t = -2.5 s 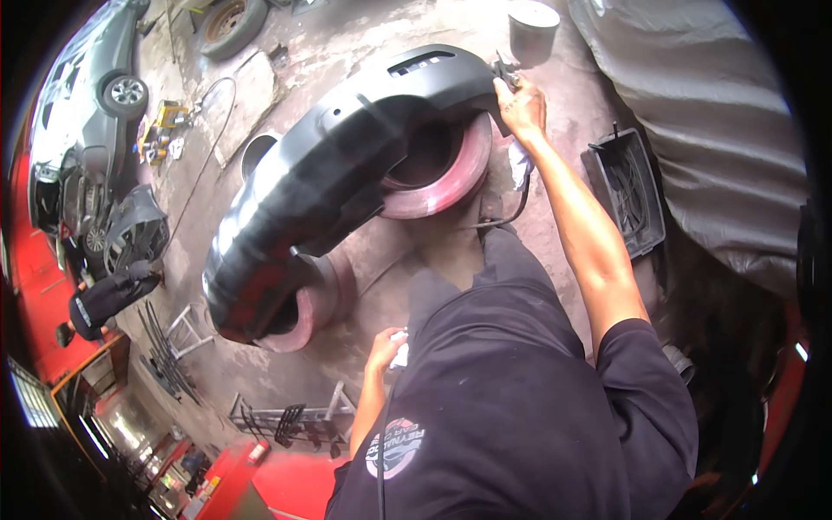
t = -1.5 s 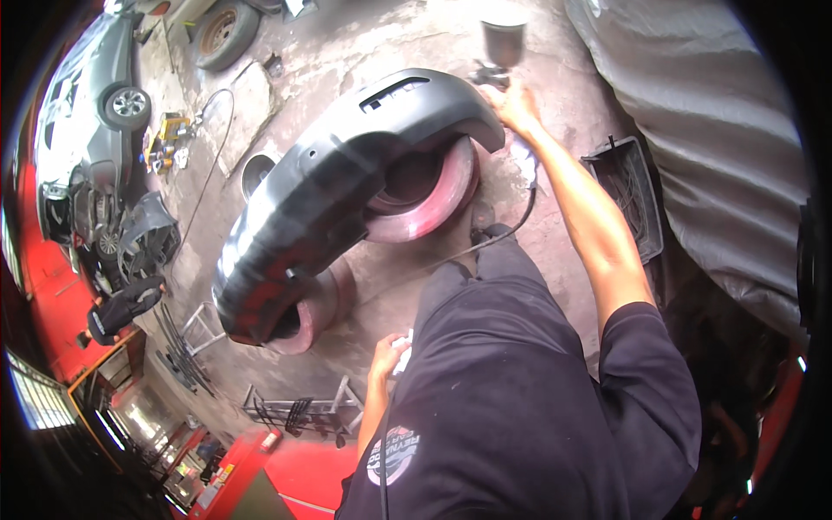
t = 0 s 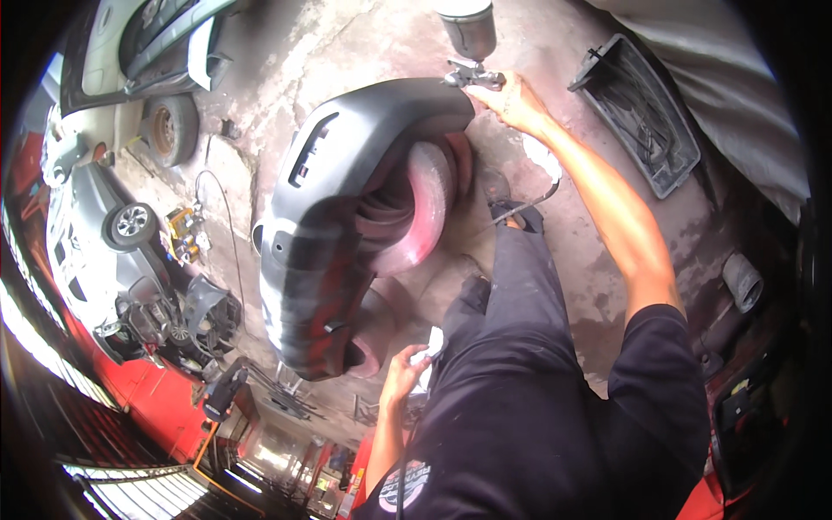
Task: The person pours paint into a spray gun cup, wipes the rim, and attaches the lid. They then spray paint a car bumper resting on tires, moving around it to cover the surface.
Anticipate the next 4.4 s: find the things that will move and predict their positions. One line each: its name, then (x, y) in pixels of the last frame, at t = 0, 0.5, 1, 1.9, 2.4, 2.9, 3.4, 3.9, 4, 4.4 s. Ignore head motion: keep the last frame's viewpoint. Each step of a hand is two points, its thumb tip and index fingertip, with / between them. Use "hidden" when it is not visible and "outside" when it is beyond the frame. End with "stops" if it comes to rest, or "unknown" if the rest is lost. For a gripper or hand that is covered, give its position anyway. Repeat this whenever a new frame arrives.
metal spray gun with paint cup: (472, 58) (428, 90) (527, 90) (410, 195) (490, 153) (534, 160) (427, 238) (343, 358) (332, 357) (298, 219)
crumpled white rag: (428, 352) (427, 349) (425, 353) (424, 344) (424, 348) (416, 358) (415, 356) (422, 369) (428, 370) (437, 362)
right hand: (470, 93)/(478, 92) (438, 139)/(439, 132) (515, 110)/(521, 118) (427, 242)/(427, 217) (475, 191)/(477, 184) (505, 170)/(509, 174) (423, 268)/(426, 254) (367, 370)/(360, 362) (357, 371)/(352, 361) (321, 249)/(329, 221)

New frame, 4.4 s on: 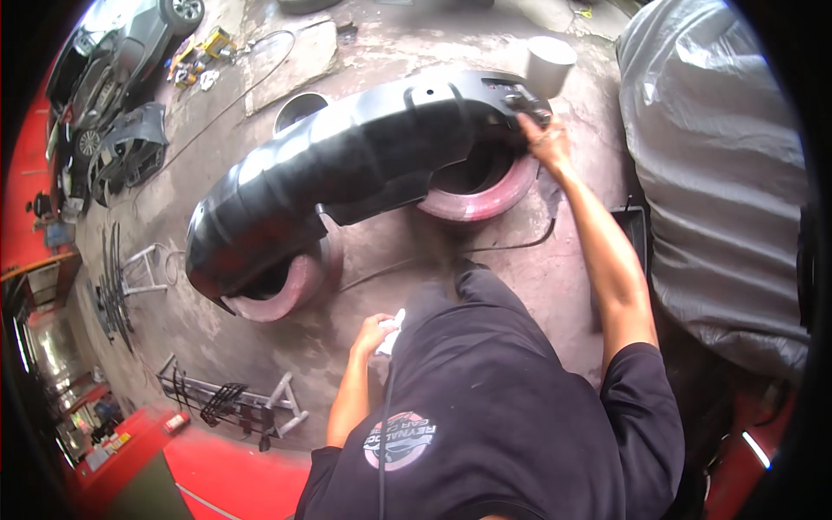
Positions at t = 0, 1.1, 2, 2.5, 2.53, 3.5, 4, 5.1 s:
metal spray gun with paint cup: (536, 91) (213, 164) (353, 84) (544, 73) (519, 73) (170, 230) (169, 222) (281, 166)
crumpled white rag: (391, 333) (324, 357) (402, 284) (363, 312) (356, 314) (282, 322) (286, 321) (296, 327)
left hand: (397, 328)/(394, 318) (322, 353)/(322, 340) (407, 285)/(418, 239) (359, 304)/(366, 289) (355, 306)/(363, 292) (273, 317)/(280, 292) (278, 312)/(285, 293) (290, 316)/(300, 312)
right hand: (521, 115)/(530, 114) (217, 194)/(228, 184) (342, 117)/(364, 125) (511, 94)/(532, 107) (499, 96)/(517, 111) (179, 256)/(183, 244) (174, 245)/(183, 237) (275, 197)/(294, 194)

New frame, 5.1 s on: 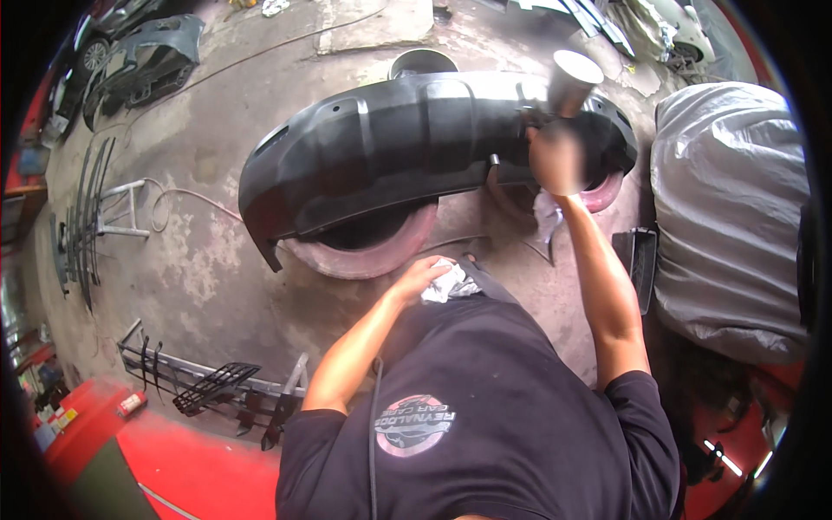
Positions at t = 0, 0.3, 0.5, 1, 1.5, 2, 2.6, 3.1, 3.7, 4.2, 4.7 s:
metal spray gun with paint cup: (553, 107) (604, 132) (576, 141) (536, 143) (515, 137) (523, 145) (523, 158) (524, 156) (522, 155) stops
crumpled white rag: (450, 282) (453, 249) (455, 213) (502, 189) (494, 160) (507, 179) (506, 189) stops
left hand: (449, 266)/(456, 264) (440, 238)/(444, 237) (440, 203)/(443, 194) (485, 175)/(487, 163) (506, 162)/(488, 139) (513, 176)/(507, 163) (451, 251)/(443, 248) (399, 108)/(384, 91) (408, 107)/(398, 92) stops
right hand: (530, 130)/(537, 135) (580, 146)/(581, 150) (561, 162)/(562, 166) (525, 175)/(525, 151) (506, 180)/(505, 145) (525, 183)/(517, 144) (531, 196)/(519, 158) stops

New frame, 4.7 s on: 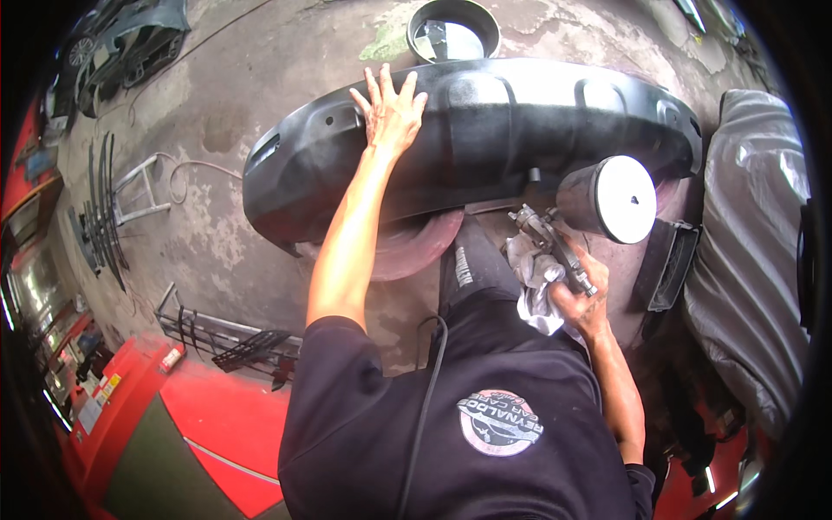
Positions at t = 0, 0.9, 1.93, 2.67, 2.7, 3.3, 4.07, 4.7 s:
metal spray gun with paint cup: (560, 230) (565, 233) (662, 282) (546, 287) (553, 286) (548, 284) (521, 285) (564, 286)
crumpled white rag: (532, 268) (534, 276) (502, 362) (439, 379) (438, 378) (417, 363) (359, 348) (376, 334)
left hand: (423, 98)/(412, 75) (432, 145)/(428, 141) (491, 381)/(499, 355) (424, 393)/(444, 376) (422, 393)/(442, 377) (401, 377)/(417, 364) (345, 354)/(361, 343) (364, 341)/(377, 329)
right hand: (559, 279)/(559, 231) (554, 285)/(555, 269) (634, 294)/(632, 289) (521, 311)/(529, 301) (528, 308)/(536, 299) (517, 302)/(535, 287) (481, 299)/(494, 289) (538, 305)/(547, 298)

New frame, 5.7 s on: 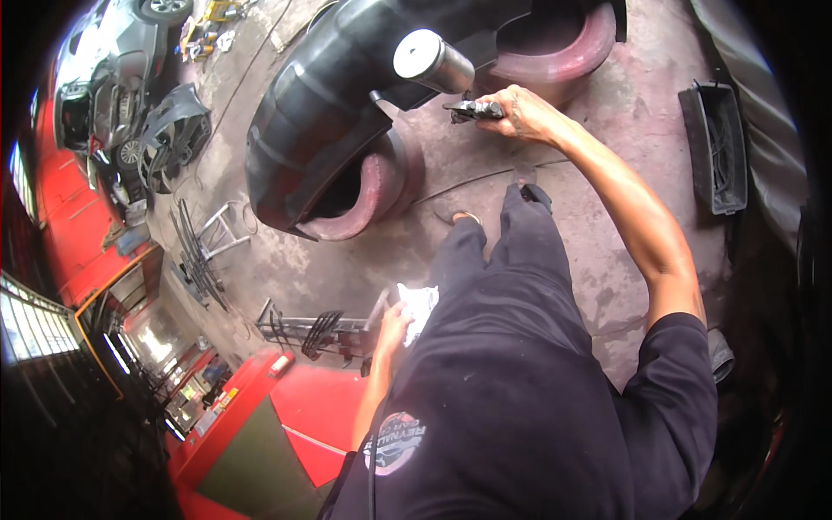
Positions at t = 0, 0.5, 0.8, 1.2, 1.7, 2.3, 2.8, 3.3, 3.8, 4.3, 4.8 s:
metal spray gun with paint cup: (459, 91) (437, 57) (483, 103) (561, 74) (468, 142) (547, 97) (515, 90) (474, 117) (666, 36) (436, 108) (574, 29)
crumpled white rag: (417, 309) (420, 302) (424, 298) (423, 297) (399, 289) (397, 298) (426, 292) (447, 292) (448, 299) (446, 297) (450, 291)
left hand: (410, 315)/(411, 302) (414, 311)/(415, 297) (417, 306)/(417, 292) (417, 304)/(421, 293) (393, 301)/(397, 289) (400, 304)/(401, 294) (426, 297)/(422, 284) (443, 295)/(440, 282) (444, 294)/(443, 285) (442, 290)/(443, 285) (447, 284)/(448, 278)
right hand: (482, 121)/(476, 104) (459, 98)/(453, 78) (498, 141)/(492, 123) (547, 110)/(555, 96) (462, 177)/(471, 172) (527, 129)/(538, 123) (509, 124)/(516, 115) (482, 157)/(487, 146) (635, 46)/(640, 46) (450, 152)/(458, 144) (561, 65)/(568, 61)

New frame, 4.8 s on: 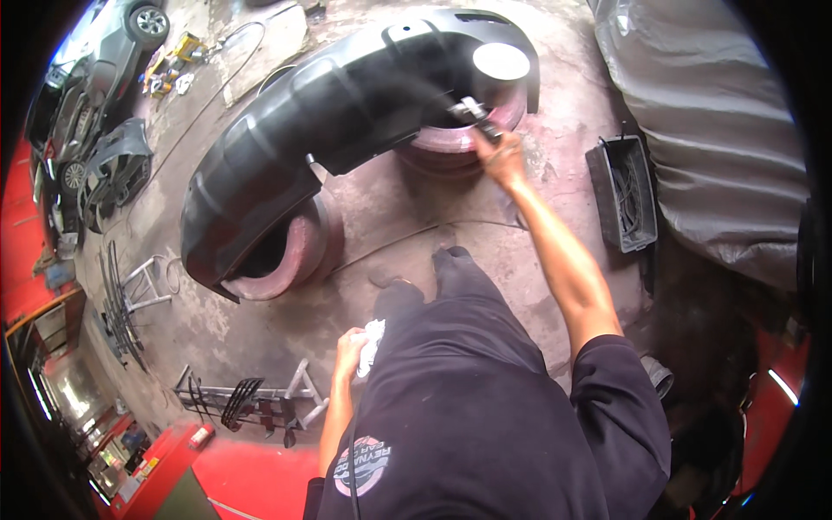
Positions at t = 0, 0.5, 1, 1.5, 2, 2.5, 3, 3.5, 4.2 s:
metal spray gun with paint cup: (486, 101) (562, 87) (416, 123) (583, 117) (571, 114) (572, 107) (564, 21) (503, 7) (540, 47)
crumpled white rag: (370, 346) (366, 346) (353, 330) (371, 339) (433, 319) (447, 314) (462, 312) (461, 317) (452, 308)
left hand: (368, 338)/(368, 333) (361, 341)/(361, 336) (349, 327)/(350, 320) (372, 344)/(370, 339) (435, 315)/(431, 309) (451, 310)/(447, 304) (460, 309)/(457, 303) (458, 314)/(455, 308) (451, 306)/(449, 300)
right hand: (472, 132)/(478, 129) (535, 102)/(541, 105) (412, 156)/(421, 146) (560, 122)/(562, 132) (556, 124)/(554, 130) (560, 117)/(558, 122) (551, 32)/(555, 37) (504, 26)/(507, 33) (536, 67)/(534, 70)

